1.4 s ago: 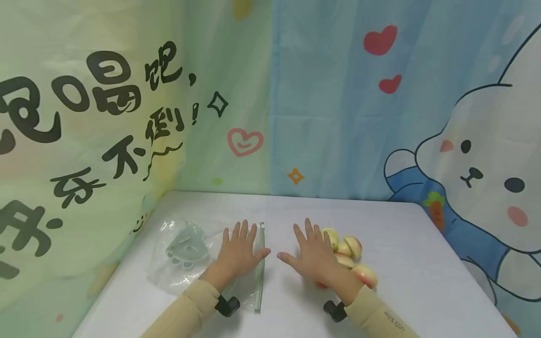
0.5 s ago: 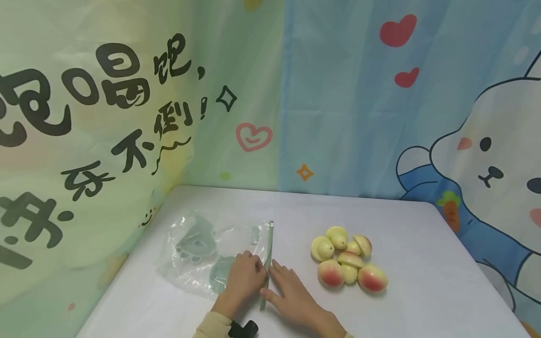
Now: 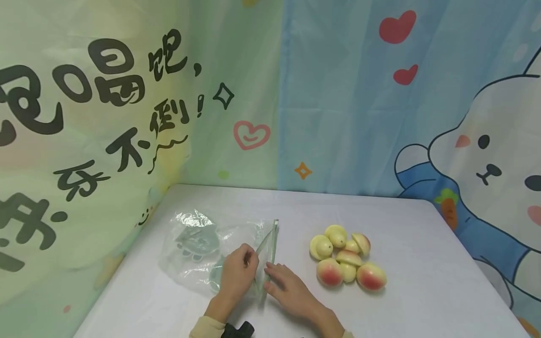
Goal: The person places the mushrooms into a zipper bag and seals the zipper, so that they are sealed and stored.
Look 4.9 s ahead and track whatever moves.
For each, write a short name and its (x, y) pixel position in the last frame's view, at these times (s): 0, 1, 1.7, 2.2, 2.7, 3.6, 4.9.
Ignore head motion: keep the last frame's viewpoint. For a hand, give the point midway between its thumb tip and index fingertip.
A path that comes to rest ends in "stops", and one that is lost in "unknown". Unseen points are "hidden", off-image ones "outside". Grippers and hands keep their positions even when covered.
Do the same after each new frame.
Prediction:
red-capped yellow mushroom: (330, 272) (330, 272) (330, 272) (327, 271) (319, 274) (292, 258) (264, 256)
left hand: (263, 254) (258, 244) (260, 251) (261, 251) (263, 252) (265, 253) (260, 244)
right hand: (273, 272) (279, 268) (340, 264) (329, 267) (322, 270) (298, 255) (271, 254)

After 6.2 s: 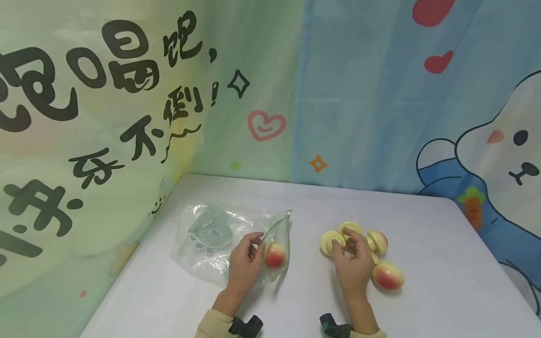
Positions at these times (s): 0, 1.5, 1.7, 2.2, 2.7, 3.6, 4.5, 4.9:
red-capped yellow mushroom: (330, 243) (325, 248) (325, 248) (303, 253) (286, 256) (271, 261) (271, 256) (271, 256)
right hand: (342, 234) (326, 248) (327, 247) (305, 246) (292, 250) (277, 257) (312, 242) (361, 237)

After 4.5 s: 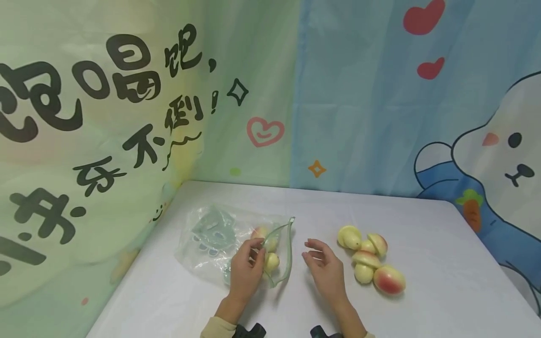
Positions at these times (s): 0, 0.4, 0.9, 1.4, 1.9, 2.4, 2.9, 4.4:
red-capped yellow mushroom: (389, 280) (389, 280) (389, 280) (389, 281) (407, 281) (348, 268) (296, 265) (273, 260)
right hand: (312, 245) (360, 240) (400, 262) (391, 272) (411, 274) (353, 266) (300, 262) (279, 258)

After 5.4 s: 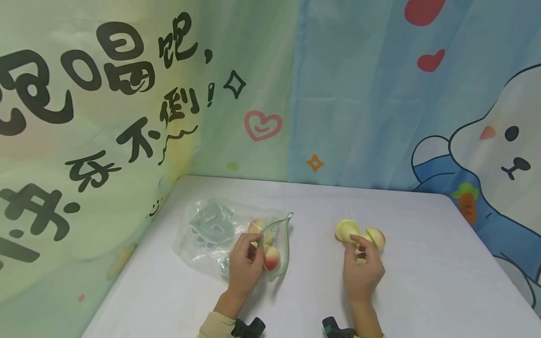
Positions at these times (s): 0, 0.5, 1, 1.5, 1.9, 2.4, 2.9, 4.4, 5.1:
red-capped yellow mushroom: (367, 258) (368, 257) (365, 257) (364, 256) (366, 249) (347, 244) (307, 250) (277, 255) (278, 254)
right hand: (355, 239) (374, 245) (371, 253) (370, 252) (372, 245) (353, 240) (314, 247) (281, 249) (326, 234)

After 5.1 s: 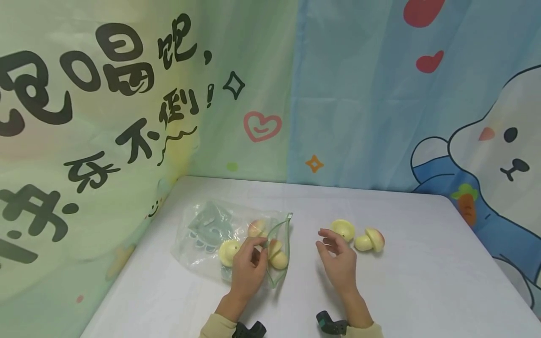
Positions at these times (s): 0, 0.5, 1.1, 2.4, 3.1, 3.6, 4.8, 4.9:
red-capped yellow mushroom: (370, 241) (370, 241) (370, 241) (369, 250) (360, 245) (322, 244) (276, 255) (275, 255)
right hand: (325, 235) (380, 232) (372, 232) (375, 245) (364, 238) (328, 239) (281, 251) (279, 251)

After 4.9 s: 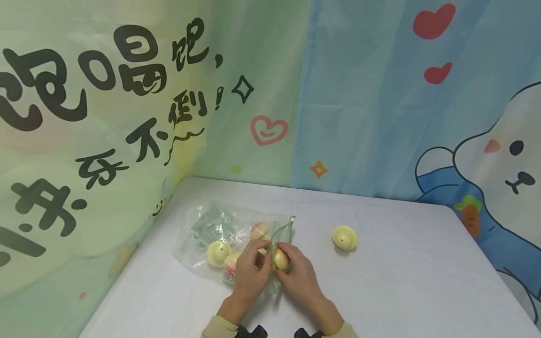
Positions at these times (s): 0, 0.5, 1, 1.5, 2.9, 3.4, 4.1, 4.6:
red-capped yellow mushroom: (344, 238) (344, 238) (344, 238) (344, 238) (317, 249) (293, 254) (280, 260) (273, 258)
right hand: (283, 255) (280, 254) (312, 239) (355, 228) (320, 243) (296, 250) (282, 253) (274, 256)

